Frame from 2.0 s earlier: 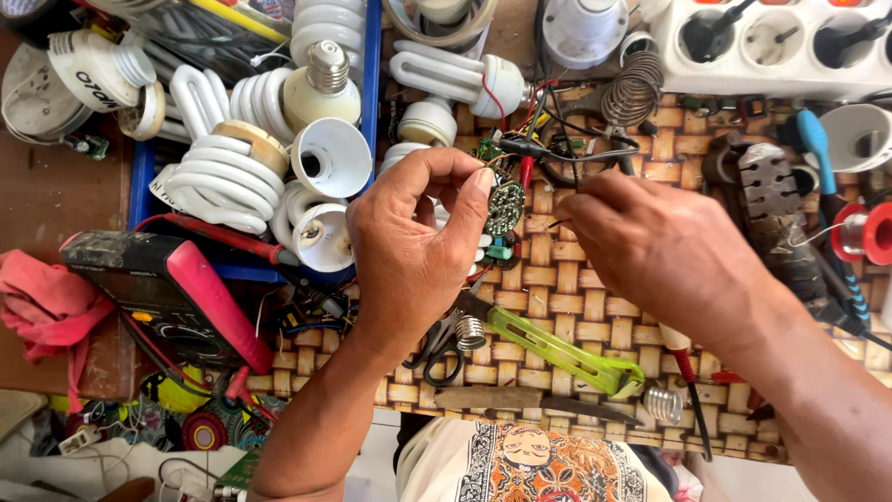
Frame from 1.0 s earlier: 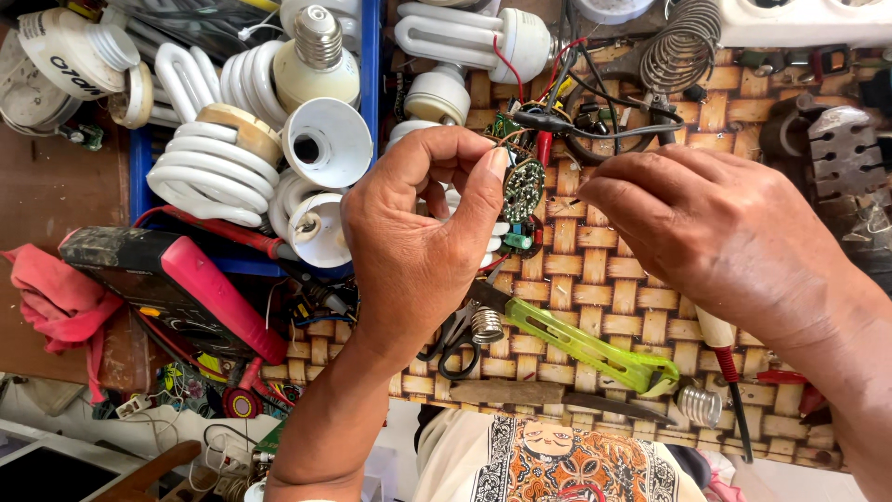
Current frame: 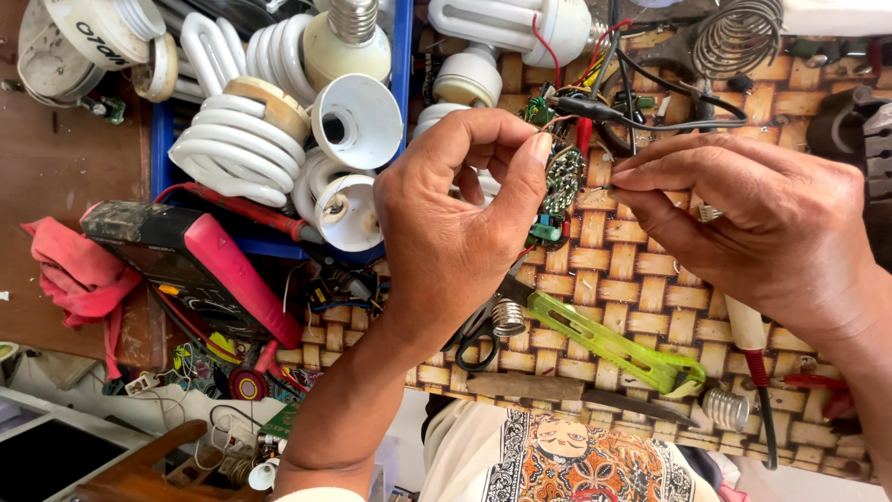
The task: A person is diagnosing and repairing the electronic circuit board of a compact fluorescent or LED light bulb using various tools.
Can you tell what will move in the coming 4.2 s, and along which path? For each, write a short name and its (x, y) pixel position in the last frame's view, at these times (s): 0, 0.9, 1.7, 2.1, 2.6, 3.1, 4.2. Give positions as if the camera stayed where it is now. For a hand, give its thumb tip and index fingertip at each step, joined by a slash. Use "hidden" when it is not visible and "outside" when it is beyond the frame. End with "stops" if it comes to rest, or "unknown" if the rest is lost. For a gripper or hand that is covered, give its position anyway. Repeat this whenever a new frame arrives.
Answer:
left hand: (538, 140)/(534, 149) (544, 140)/(541, 151) (548, 140)/(542, 146) (549, 142)/(547, 147) (547, 141)/(542, 145) (541, 144)/(535, 147) (558, 152)/(556, 157)
right hand: (618, 187)/(623, 186) (611, 186)/(625, 189) (611, 199)/(618, 194) (609, 200)/(615, 197) (624, 185)/(632, 185) (652, 171)/(646, 172) (624, 180)/(631, 180)

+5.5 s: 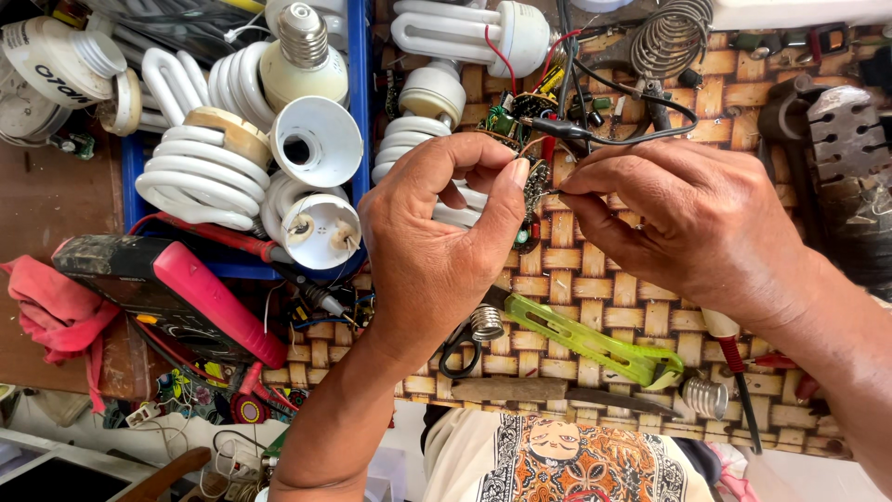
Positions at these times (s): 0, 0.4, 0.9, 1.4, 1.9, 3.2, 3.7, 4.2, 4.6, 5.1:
small round circuit board: (534, 187) (537, 187) (536, 185) (532, 186) (532, 185) (523, 194) (522, 195) (532, 201) (523, 197) (512, 191)
thin black wire lead: (556, 191) (556, 191) (563, 190) (587, 196) (589, 202) (590, 225) stops
black power plug: hidden hidden hidden hidden outside outside (783, 56) (822, 67) stops
black alligator clip: (559, 128) (559, 128) (559, 128) (559, 128) (559, 128) (559, 128) (559, 128) (561, 149) (595, 169) (735, 117)
left hand: (516, 165)/(511, 168) (518, 165)/(512, 170) (518, 167)/(513, 169) (507, 161)/(507, 161) (509, 160)/(506, 167) (502, 165)/(498, 178) (496, 158)/(495, 170) (518, 170)/(514, 182) (544, 191)/(545, 188) (514, 181)/(513, 185)
right hand: (574, 186)/(579, 193) (572, 186)/(581, 192) (580, 187)/(583, 191) (603, 196)/(606, 186) (612, 211)/(614, 195) outside (807, 5)/(838, 21) (560, 178)/(564, 134) (587, 174)/(600, 153) (714, 127)/(733, 119)

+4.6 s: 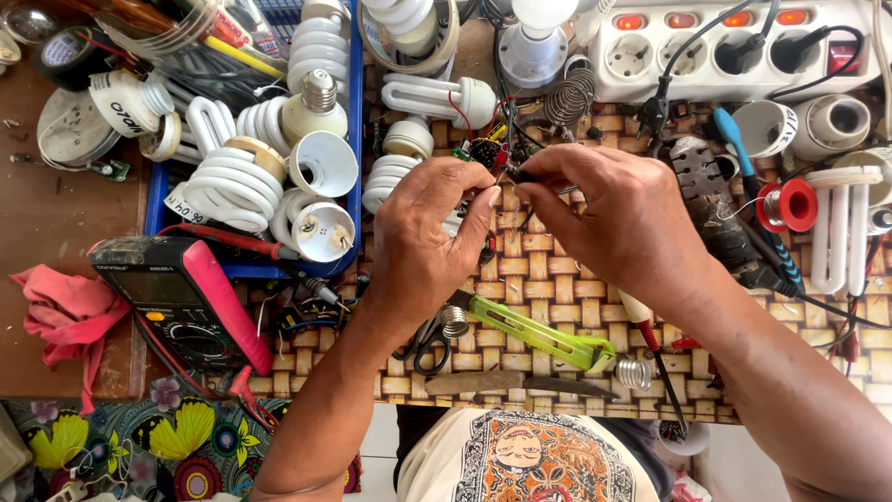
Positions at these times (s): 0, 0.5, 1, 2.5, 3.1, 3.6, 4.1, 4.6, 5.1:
small round circuit board: (480, 196) (472, 193) (464, 189) (483, 207) (498, 222) (491, 217) (463, 200) (470, 192) (464, 200)
black alligator clip: (527, 176) (597, 132) hidden hidden hidden hidden hidden hidden hidden
left hand: (493, 189)/(494, 187) (473, 183)/(471, 185) (443, 168)/(444, 177) (488, 202)/(482, 170) (499, 204)/(508, 184) (483, 198)/(500, 187) (442, 174)/(480, 170) (443, 172)/(479, 162) (437, 182)/(470, 169)
right hand: (522, 182)/(530, 168) (590, 142)/(599, 136) (516, 310)/(490, 280) (508, 194)/(506, 174) (518, 199)/(514, 174) (517, 192)/(508, 167) (506, 214)/(497, 183) (499, 218)/(516, 200) (488, 226)/(497, 208)

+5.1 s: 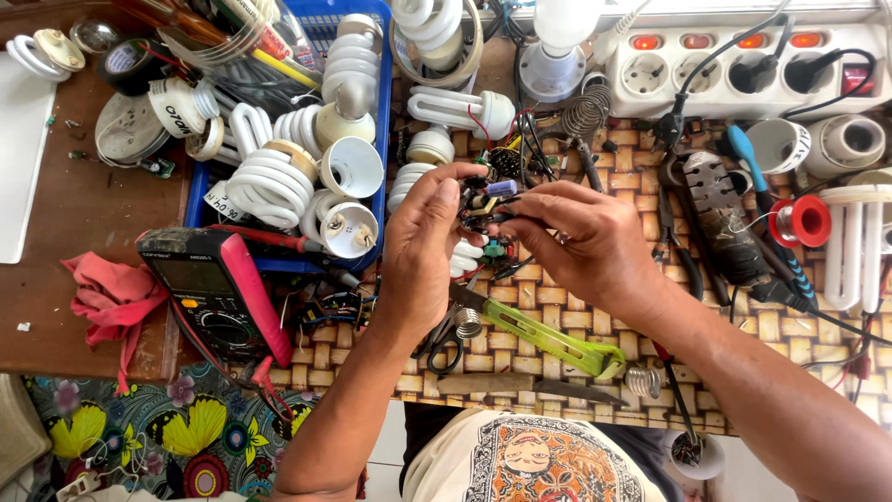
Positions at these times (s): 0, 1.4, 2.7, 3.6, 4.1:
small round circuit board: (482, 204) (443, 272) (413, 304) (165, 234) (204, 168)
white spiral bulb tube with collar: (466, 254) (454, 223) (412, 256) (200, 132) (217, 109)
left hand: (457, 185)/(489, 175) (415, 265)/(448, 243) (396, 311)/(410, 274) (139, 255)/(140, 200) (200, 182)/(193, 149)
right hand: (503, 229)/(513, 212) (498, 197)/(494, 181) (466, 207)/(449, 200) (320, 37)/(320, 22) (317, 68)/(324, 54)

